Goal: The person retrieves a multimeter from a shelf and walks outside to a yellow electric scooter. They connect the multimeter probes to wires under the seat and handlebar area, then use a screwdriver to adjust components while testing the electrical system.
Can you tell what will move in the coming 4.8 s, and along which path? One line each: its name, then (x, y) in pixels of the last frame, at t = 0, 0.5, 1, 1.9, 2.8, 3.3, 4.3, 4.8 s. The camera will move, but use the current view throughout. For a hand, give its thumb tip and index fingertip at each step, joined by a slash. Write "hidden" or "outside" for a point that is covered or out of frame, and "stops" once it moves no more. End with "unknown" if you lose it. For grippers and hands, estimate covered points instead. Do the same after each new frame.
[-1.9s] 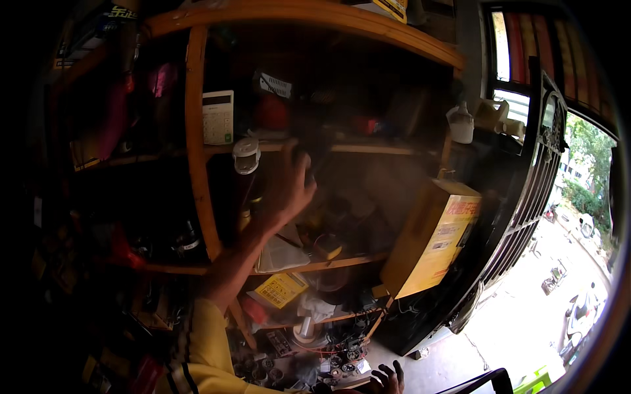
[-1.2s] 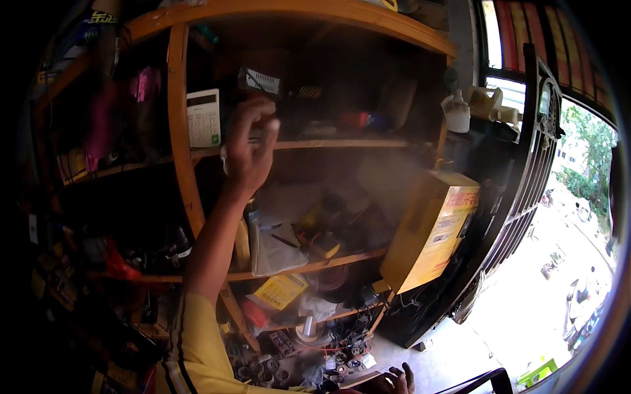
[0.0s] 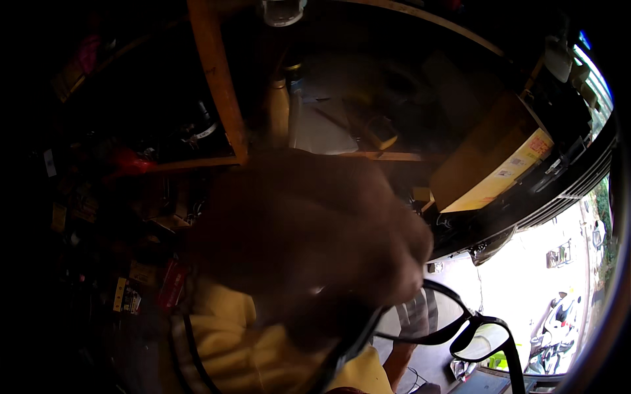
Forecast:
left hand: (387, 329)/(391, 309) (387, 373)/(394, 364) outside outside (440, 75)/(449, 67) (375, 315)/(374, 309) (598, 281)/(599, 274) unknown
right hand: (421, 306)/(424, 292) (451, 339)/(465, 313) outside/(514, 384) (521, 371)/(542, 332) (392, 356)/(394, 355) (383, 388)/(383, 387) (458, 378)/(455, 377) (484, 361)/(482, 360)

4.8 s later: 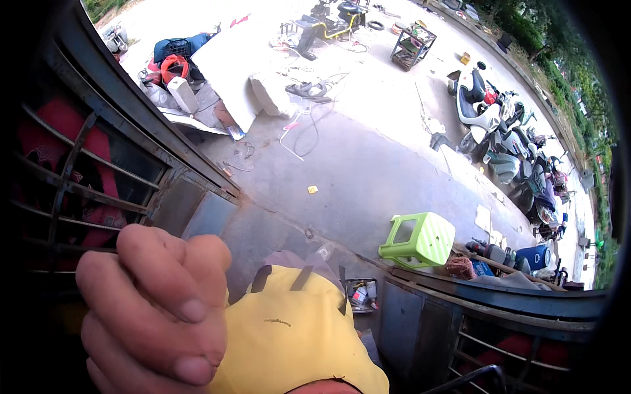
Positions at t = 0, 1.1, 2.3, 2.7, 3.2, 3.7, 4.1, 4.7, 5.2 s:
left hand: outside outside outside (358, 79)/(354, 82) (352, 76)/(350, 79) (337, 63)/(337, 65) (347, 71)/(346, 75) (283, 51)/(284, 53) (264, 45)/(264, 46)
right hand: (344, 324)/(343, 322) (425, 205)/(422, 207) (424, 111)/(423, 115) (427, 91)/(426, 94) (405, 75)/(404, 77) (390, 52)/(389, 54) (375, 43)/(374, 45) (330, 38)/(330, 41) (310, 36)/(311, 38)

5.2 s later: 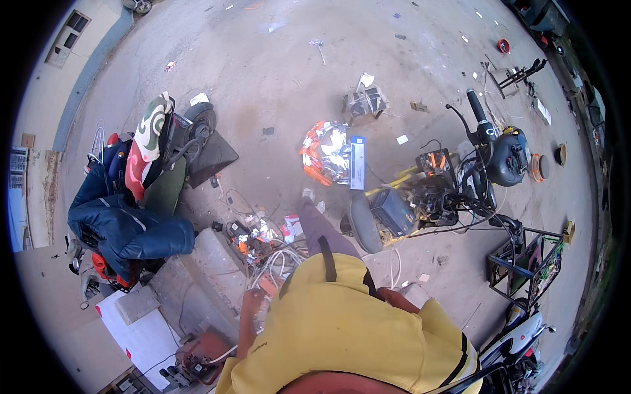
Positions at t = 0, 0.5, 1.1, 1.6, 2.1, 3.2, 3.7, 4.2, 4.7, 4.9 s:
small low taped stool: (365, 104) (365, 104) (365, 104) (365, 104) (365, 104) (374, 102) (363, 107) (369, 108) (417, 106) (396, 107)
left hand: (262, 292)/(263, 291) (230, 190)/(233, 189) (240, 91)/(245, 94) (284, 64)/(287, 69) (335, 40)/(336, 44) (424, 92)/(423, 90) (424, 84)/(425, 81) (426, 88)/(426, 84) (428, 99)/(428, 97) (432, 102)/(431, 99)
right hand: (372, 299)/(372, 300) (346, 241)/(344, 245) (311, 160)/(315, 161) (308, 123)/(310, 125) (330, 113)/(328, 110) (384, 106)/(381, 108) (368, 106)/(366, 106) (371, 106)/(371, 106) (401, 125)/(398, 135) (372, 102)/(364, 113)

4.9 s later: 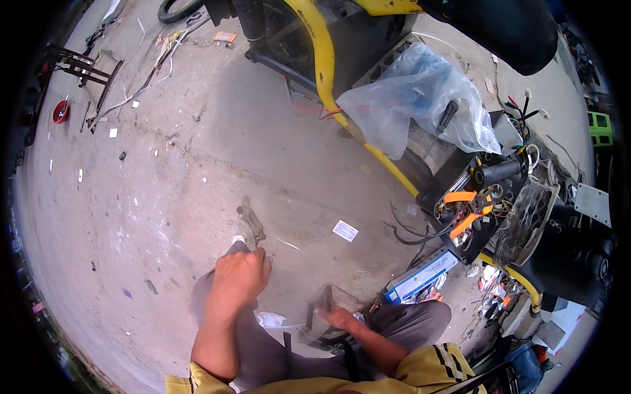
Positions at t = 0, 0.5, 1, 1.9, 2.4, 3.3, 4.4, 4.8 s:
left hand: (267, 262)/(257, 266) (279, 197)/(264, 199) (306, 198)/(296, 197) (397, 281)/(385, 268) (456, 227)/(440, 222) (420, 186)/(407, 190) outside outside
right hand: (317, 312)/(330, 299) (278, 310)/(289, 304) (295, 286)/(302, 284) (307, 273)/(313, 272) (316, 244)/(322, 246) (304, 258)/(308, 258) (339, 8)/(337, 10) (354, 1)/(343, 9)

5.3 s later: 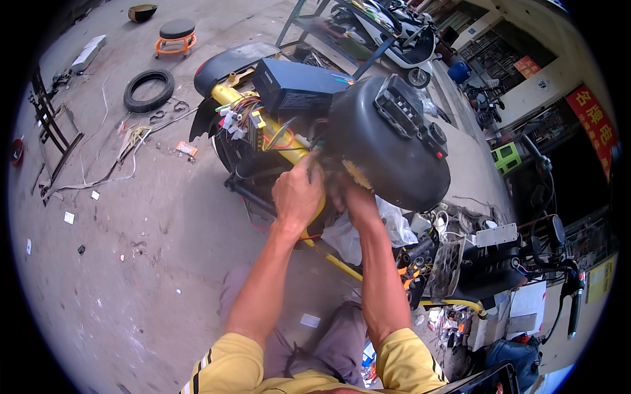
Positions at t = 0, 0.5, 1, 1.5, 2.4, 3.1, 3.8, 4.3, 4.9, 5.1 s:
left hand: (316, 169)/(315, 153) (321, 168)/(320, 157) (317, 166)/(317, 160) (314, 168)/(313, 151) (317, 166)/(314, 151) (311, 157)/(309, 146) (324, 165)/(323, 156) (324, 156)/(323, 151) (317, 149)/(322, 149) (314, 147)/(324, 151)
right hand: (340, 173)/(333, 178) (340, 161)/(333, 163) (345, 170)/(342, 167) (345, 173)/(344, 175) (339, 174)/(332, 176) (322, 162)/(320, 157) (328, 165)/(325, 165) (326, 164)/(319, 166) (325, 160)/(319, 168) (327, 158)/(321, 168)

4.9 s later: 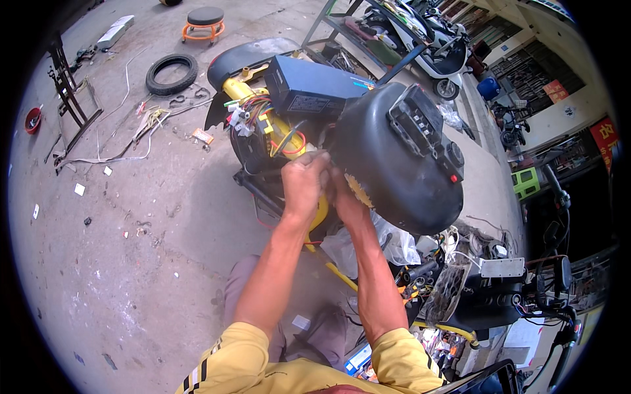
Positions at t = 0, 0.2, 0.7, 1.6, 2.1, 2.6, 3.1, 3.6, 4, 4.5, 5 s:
left hand: (327, 156)/(333, 156) (325, 153)/(335, 158) (323, 152)/(334, 160) (324, 158)/(332, 156) (322, 160)/(330, 157) (326, 165)/(333, 161) (323, 170)/(315, 143) (328, 234)/(331, 219) (369, 306)/(374, 305) (295, 357)/(291, 351) (271, 370)/(264, 367)
right hand: (335, 167)/(328, 175) (338, 165)/(330, 175) (341, 163)/(333, 174) (344, 177)/(338, 178) (340, 173)/(336, 176) (343, 176)/(340, 174) (352, 326)/(357, 316) (420, 365)/(423, 357) (459, 352)/(460, 346) (465, 341)/(466, 336) (464, 345)/(466, 343)

